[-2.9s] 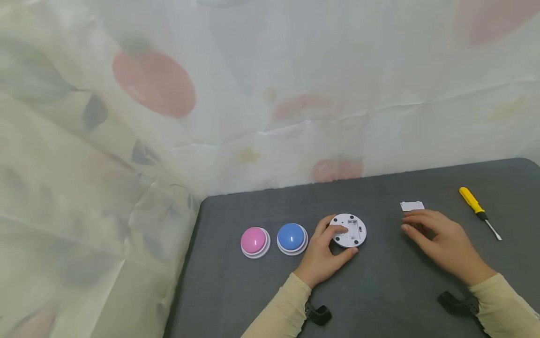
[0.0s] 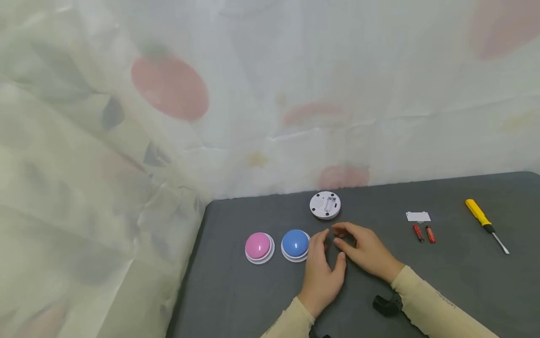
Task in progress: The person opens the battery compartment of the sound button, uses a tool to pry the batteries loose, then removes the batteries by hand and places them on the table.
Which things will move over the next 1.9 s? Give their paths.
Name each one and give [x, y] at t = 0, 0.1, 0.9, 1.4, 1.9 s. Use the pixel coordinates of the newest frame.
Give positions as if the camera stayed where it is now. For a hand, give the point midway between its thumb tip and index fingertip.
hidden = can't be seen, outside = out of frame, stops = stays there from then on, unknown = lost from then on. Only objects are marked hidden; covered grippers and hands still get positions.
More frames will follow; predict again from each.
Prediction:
blue sound button with white base: [296, 245] [296, 245] [298, 244] [299, 244] [313, 244]
left hand: [330, 241] [324, 246] [291, 245] [291, 244] [305, 246]
right hand: [329, 235] [324, 239] [298, 244] [300, 244] [313, 245]

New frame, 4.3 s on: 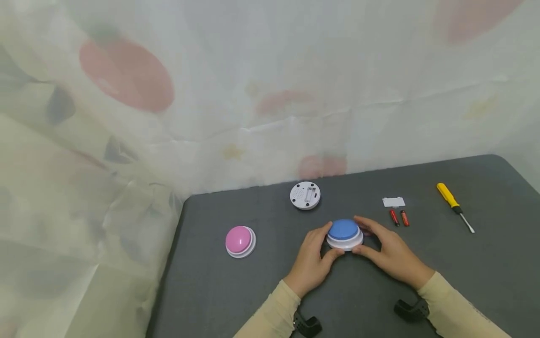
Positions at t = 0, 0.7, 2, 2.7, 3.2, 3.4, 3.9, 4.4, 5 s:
right hand: [349, 235] [356, 232] [349, 233] [345, 239] [346, 249] [346, 251] [345, 254] [343, 251] [341, 256]

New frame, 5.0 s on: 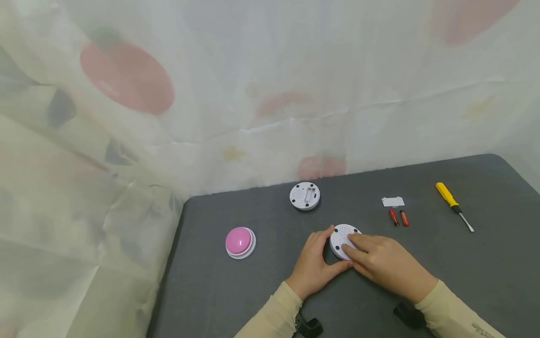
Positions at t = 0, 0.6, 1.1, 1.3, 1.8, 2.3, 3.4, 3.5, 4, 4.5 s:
white battery cover: hidden hidden hidden hidden hidden [354, 243] [401, 235] stops
right hand: [341, 256] [342, 254] [344, 252] [346, 251] [351, 248] [358, 246] [399, 243] [400, 243] [400, 241] [420, 222]

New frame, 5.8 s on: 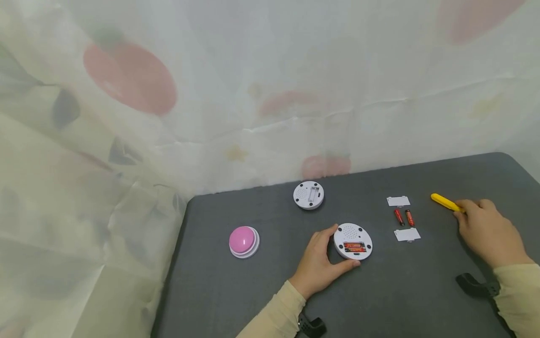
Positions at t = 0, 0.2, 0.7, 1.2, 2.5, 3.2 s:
yellow-handled screwdriver: [456, 208] [459, 207] [465, 198] [422, 218] [392, 235] [397, 233]
right hand: [457, 213] [458, 211] [451, 204] [411, 220] [383, 238] [388, 233]

